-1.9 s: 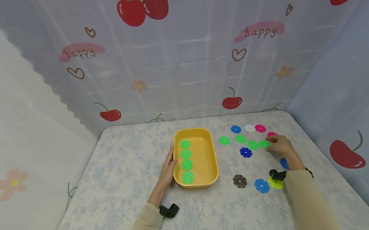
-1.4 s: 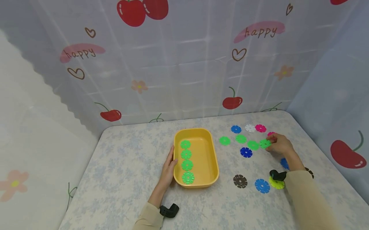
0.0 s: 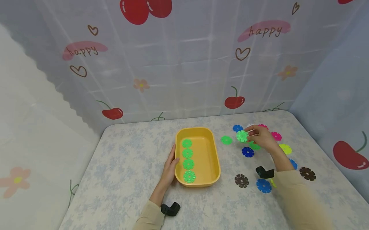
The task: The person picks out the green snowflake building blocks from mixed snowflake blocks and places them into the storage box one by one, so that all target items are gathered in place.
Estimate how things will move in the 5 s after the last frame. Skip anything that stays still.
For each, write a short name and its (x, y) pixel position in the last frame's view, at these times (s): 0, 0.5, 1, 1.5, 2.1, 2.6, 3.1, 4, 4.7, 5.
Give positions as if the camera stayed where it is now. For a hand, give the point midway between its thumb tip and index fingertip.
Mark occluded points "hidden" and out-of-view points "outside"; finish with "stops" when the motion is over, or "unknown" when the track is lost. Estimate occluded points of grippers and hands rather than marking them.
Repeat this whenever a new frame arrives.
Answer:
green snowflake block: (243, 136) (210, 148) (199, 165) (201, 173) (202, 174) stops
right hand: (247, 134) (213, 145) (202, 160) (201, 167) (203, 170) (203, 171) (203, 171) (215, 149) (258, 140) (257, 143)

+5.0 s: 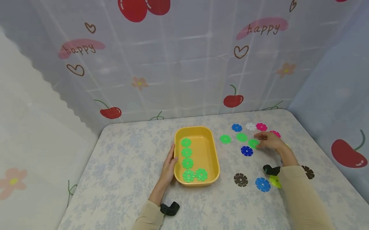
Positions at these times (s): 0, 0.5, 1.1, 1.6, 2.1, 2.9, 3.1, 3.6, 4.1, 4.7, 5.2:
green snowflake block: (254, 144) (254, 144) (255, 142) (256, 140) (253, 136) (216, 138) (209, 142) (199, 151) (196, 155) (198, 158) (199, 161)
right hand: (256, 141) (255, 143) (257, 142) (260, 139) (257, 135) (218, 135) (210, 138) (199, 147) (197, 152) (199, 155) (201, 157)

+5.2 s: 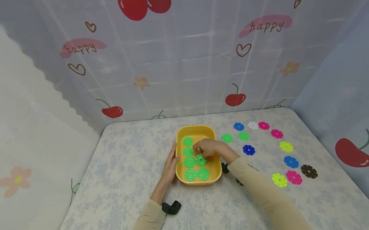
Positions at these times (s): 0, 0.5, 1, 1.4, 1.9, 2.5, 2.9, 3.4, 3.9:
right hand: (203, 157) (203, 158) (203, 157) (204, 156) (204, 149) (242, 127) (248, 129) (247, 133) (246, 135)

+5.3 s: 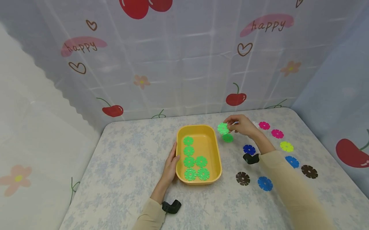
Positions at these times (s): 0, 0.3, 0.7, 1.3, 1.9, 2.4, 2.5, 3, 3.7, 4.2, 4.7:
green snowflake block: (223, 128) (207, 133) (199, 140) (199, 146) (199, 148) stops
right hand: (227, 125) (210, 130) (201, 137) (201, 142) (202, 143) (202, 145) (202, 145) (202, 145) (202, 138) (228, 128) (230, 135)

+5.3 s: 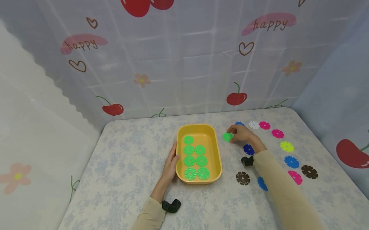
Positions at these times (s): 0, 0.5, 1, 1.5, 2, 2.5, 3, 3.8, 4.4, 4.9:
green snowflake block: (228, 137) (228, 137) (228, 136) (229, 134) (221, 124) (202, 128) (198, 135) (198, 138) stops
right hand: (230, 137) (231, 137) (233, 134) (234, 132) (225, 121) (206, 124) (202, 130) (201, 133) stops

